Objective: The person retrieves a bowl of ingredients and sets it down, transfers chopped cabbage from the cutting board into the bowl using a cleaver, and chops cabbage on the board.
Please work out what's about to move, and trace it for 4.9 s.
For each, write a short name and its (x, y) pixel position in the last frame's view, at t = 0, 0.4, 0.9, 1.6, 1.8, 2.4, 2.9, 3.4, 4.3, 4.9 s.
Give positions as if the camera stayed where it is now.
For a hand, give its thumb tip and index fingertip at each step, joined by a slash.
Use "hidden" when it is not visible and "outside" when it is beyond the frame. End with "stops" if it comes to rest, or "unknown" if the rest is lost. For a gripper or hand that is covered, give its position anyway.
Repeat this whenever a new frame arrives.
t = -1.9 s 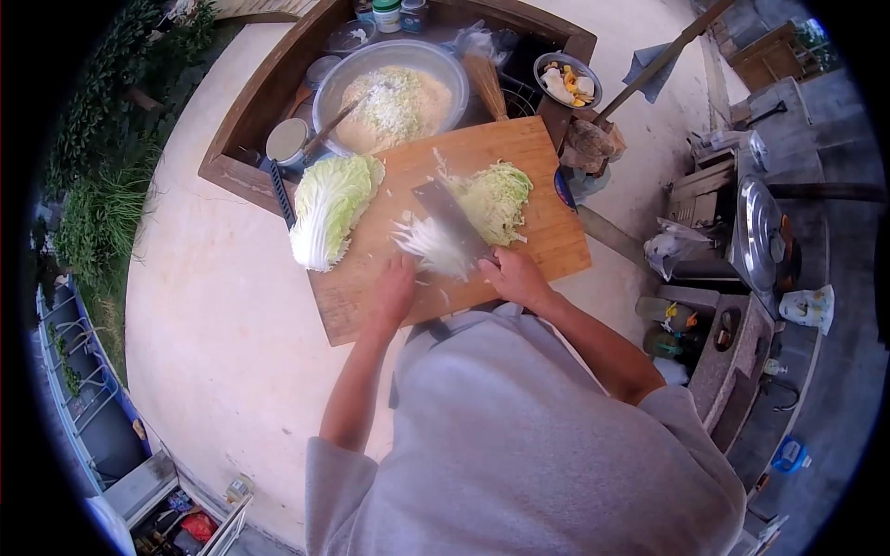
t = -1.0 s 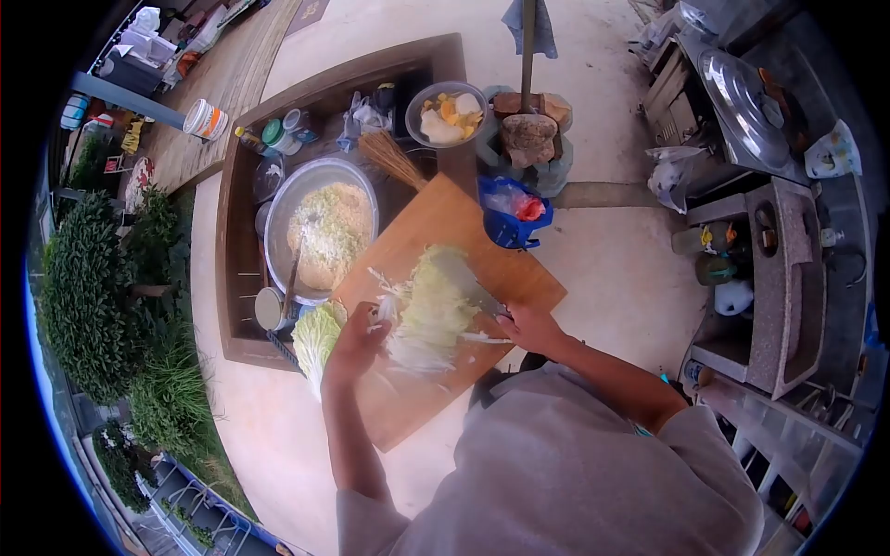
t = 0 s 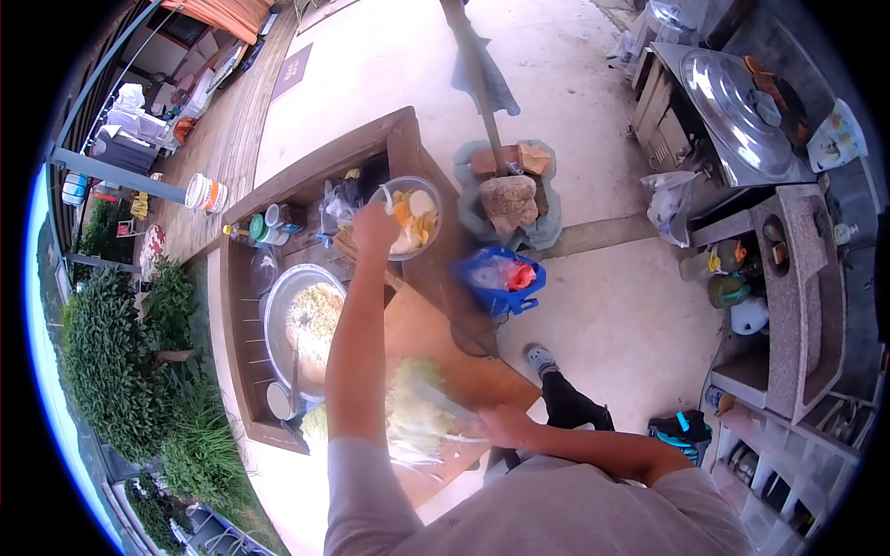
steel cleaver: (442, 403) (443, 400) (444, 401) (429, 367) (417, 371) (411, 480) (419, 479) (410, 457) (433, 451) (436, 431)
pile of shredded cabbage: (416, 410) (416, 410) (416, 410) (416, 410) (416, 410) (416, 410) (419, 412) (411, 415) (405, 410) (393, 411)
white cabbage scrap: (387, 197) (406, 194) (399, 203) (385, 213) stops
left hand: (391, 215)/(382, 209) (401, 199)/(400, 191) (397, 195)/(392, 189) (370, 457)/(355, 447) (393, 476)/(372, 466) (363, 462)/(355, 452) (389, 418)/(388, 394) (389, 455)/(386, 435) (368, 437)/(367, 422) (368, 389)/(362, 363)
right hand: (474, 425)/(484, 422) (476, 423)/(484, 421) (476, 424)/(483, 419) (470, 397)/(477, 391) (457, 397)/(460, 389) (449, 487)/(453, 480) (455, 481)/(458, 475) (429, 439)/(430, 433) (450, 419)/(450, 413) (455, 411)/(460, 405)

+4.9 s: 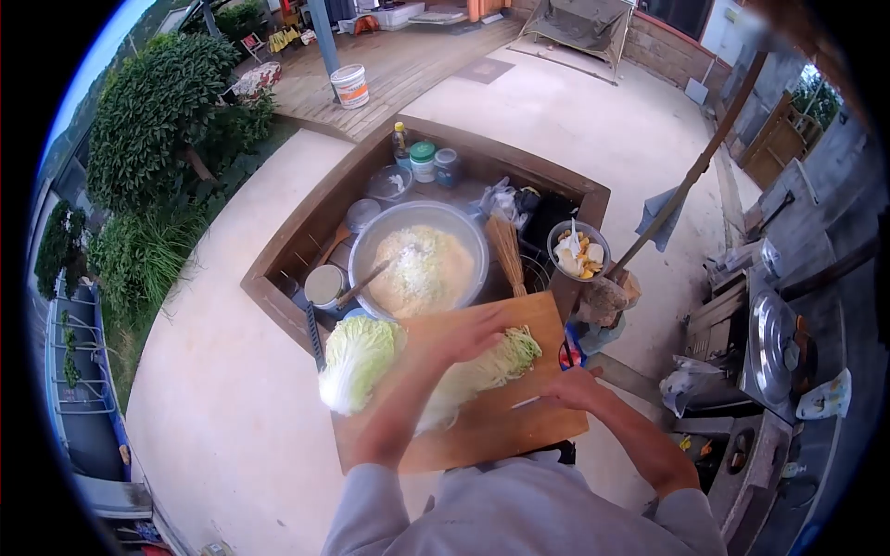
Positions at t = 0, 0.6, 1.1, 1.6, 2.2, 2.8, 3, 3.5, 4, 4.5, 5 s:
steel cleaver: (509, 410) (488, 399) (497, 397) (536, 331) (533, 351) (504, 345) (501, 345) stops
pile of shredded cabbage: (476, 373) (474, 383) (475, 384) (470, 389) (468, 389) (453, 397) (451, 398) (448, 400) (448, 399) (448, 399) (439, 399)
left hand: (497, 338)/(508, 316) (484, 359)/(493, 348) (473, 365)/(476, 350) (489, 363)/(487, 352) (489, 358)/(488, 343) (492, 364)/(491, 356) (491, 363)/(490, 357) (495, 364)/(493, 357) (493, 365)/(491, 359) (492, 365)/(490, 359) (482, 365)/(482, 360)
right hand: (545, 400)/(550, 398) (528, 377)/(526, 376) (529, 376)/(530, 373) (557, 362)/(559, 361) (544, 390)/(548, 392) (535, 374)/(542, 372) (529, 377)/(535, 374) (523, 376)/(530, 373) (524, 381)/(529, 377) (518, 385)/(524, 380) (526, 382)/(531, 378)

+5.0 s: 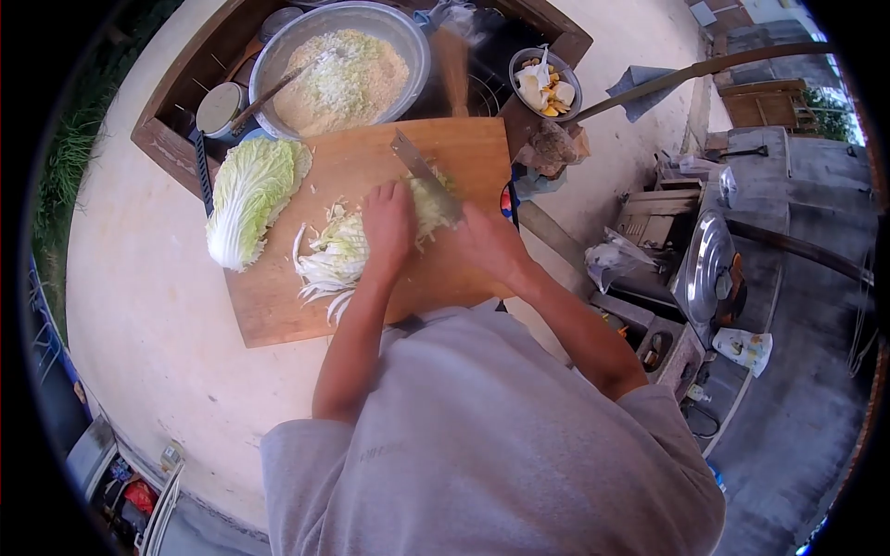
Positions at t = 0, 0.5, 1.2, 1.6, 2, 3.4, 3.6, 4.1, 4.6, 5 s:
steel cleaver: (426, 175) (417, 178) (423, 189) (412, 183) (409, 186) (401, 193) (405, 192) (403, 191) (399, 193) (400, 207)
left hand: (407, 199)/(406, 193) (409, 202)/(407, 197) (405, 206)/(405, 198) (406, 203)/(404, 196) (404, 205)/(405, 198) (391, 209)/(391, 199) stops
right hand: (462, 228)/(469, 223) (450, 228)/(458, 224) (460, 240)/(466, 234) (444, 234)/(451, 229) (438, 239)/(446, 234) (433, 242)/(440, 237) (437, 243)/(446, 237) (434, 235)/(443, 231) (428, 245)/(436, 241) (425, 254)/(434, 250)

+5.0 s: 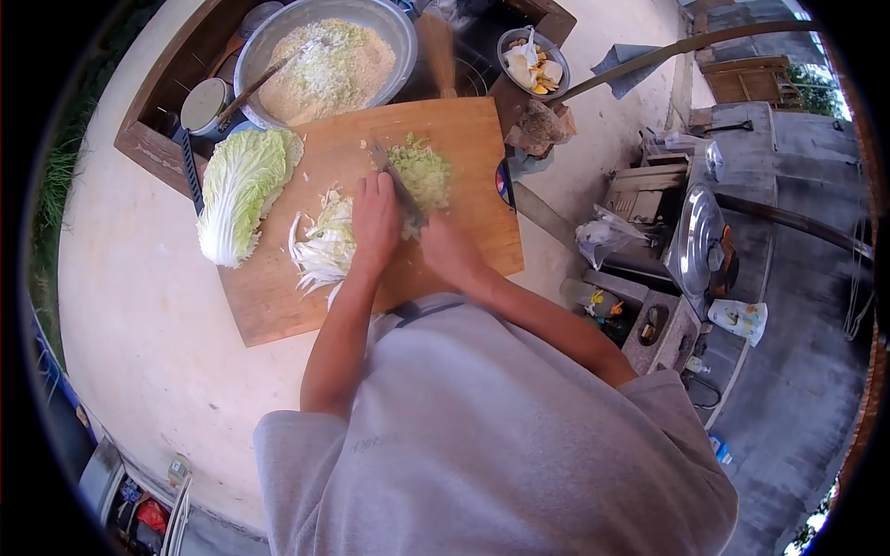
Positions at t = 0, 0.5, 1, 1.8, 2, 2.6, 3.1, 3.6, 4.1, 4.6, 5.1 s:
steel cleaver: (398, 188) (400, 187) (393, 181) (390, 198) (373, 179) (374, 190) (374, 193) (387, 189) (379, 207) (375, 197) (370, 195)
pile of shredded cabbage: (335, 234) (324, 234) (322, 237) (325, 246) (325, 243) (320, 247) (320, 244) (364, 227) (372, 233) stops
left hand: (388, 196)/(389, 187) (378, 209)/(379, 204) (380, 211)/(381, 202) (383, 211)/(380, 203) (382, 210)/(380, 200) (373, 213)/(369, 204) (371, 212)/(369, 202) (353, 195)/(352, 193) (361, 209)/(358, 208) stops
right hand: (426, 234)/(434, 229) (438, 241)/(447, 236) (428, 229)/(435, 224) (430, 246)/(436, 238) (416, 230)/(421, 222) (409, 238)/(417, 233) (406, 244)/(416, 239) (422, 242)/(432, 237) (413, 260)/(421, 255) (411, 250)/(419, 245) (403, 241)/(414, 239)

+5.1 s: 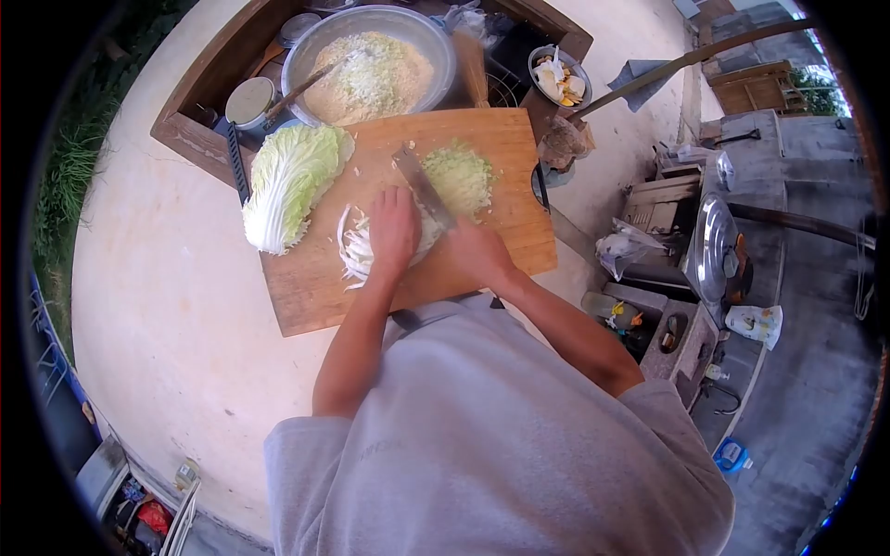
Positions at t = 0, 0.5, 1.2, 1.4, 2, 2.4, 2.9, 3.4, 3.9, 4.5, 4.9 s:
steel cleaver: (423, 188) (413, 190) (419, 193) (419, 192) (434, 191) (460, 175) (462, 177) (460, 178) (463, 184) (450, 199) (460, 188)
pile of shredded cabbage: (427, 225) (427, 223) (420, 230) (416, 230) (418, 216) (435, 205) (433, 220) (439, 210) (446, 217) (451, 217) (454, 213)
left hand: (412, 206)/(408, 199) (408, 207)/(405, 202) (408, 201)/(404, 202) (420, 240)/(404, 202) (383, 259)/(401, 216) (423, 262)/(418, 209) (428, 192)/(432, 179) (430, 242)/(424, 188) (441, 207)/(425, 186) (435, 218)/(430, 203) (435, 213)/(429, 200)
right hand: (454, 231)/(462, 229) (442, 242)/(449, 239) (445, 241)/(452, 238) (445, 238)/(455, 236) (462, 231)/(469, 230) (485, 216)/(493, 215) (483, 219)/(490, 218) (485, 219)/(492, 218) (493, 230)/(501, 229) (483, 241)/(489, 237) (488, 237)/(494, 236)

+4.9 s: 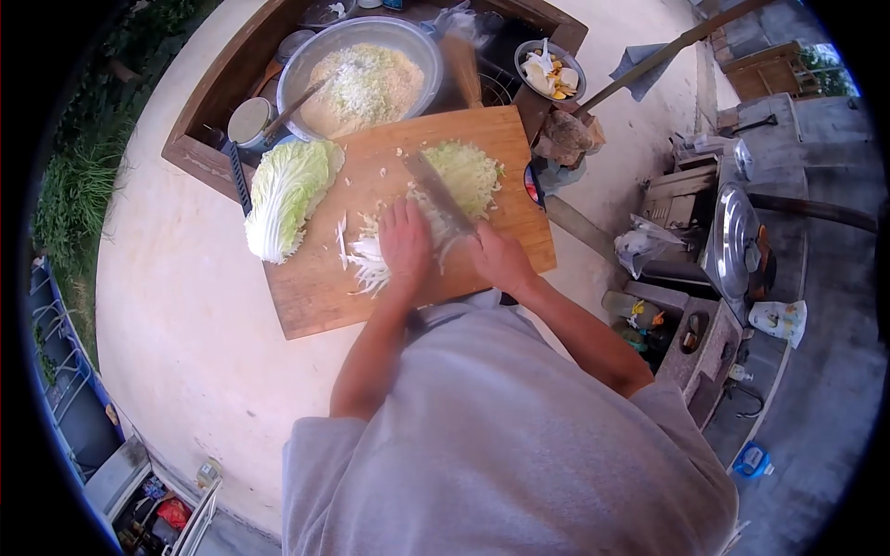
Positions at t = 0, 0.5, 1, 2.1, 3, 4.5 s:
steel cleaver: (439, 192) (426, 200) (439, 202) (412, 199) (425, 211) (411, 214)
left hand: (420, 218)/(413, 206) (420, 216)/(416, 210) (415, 219)/(411, 209) (413, 218)/(410, 212) (409, 219)/(407, 212) (398, 225)/(395, 221)
right hand: (470, 239)/(478, 238) (455, 242)/(463, 242) (472, 245)/(480, 242) (445, 241)/(452, 237) (460, 252)/(466, 248) (444, 258)/(453, 254)

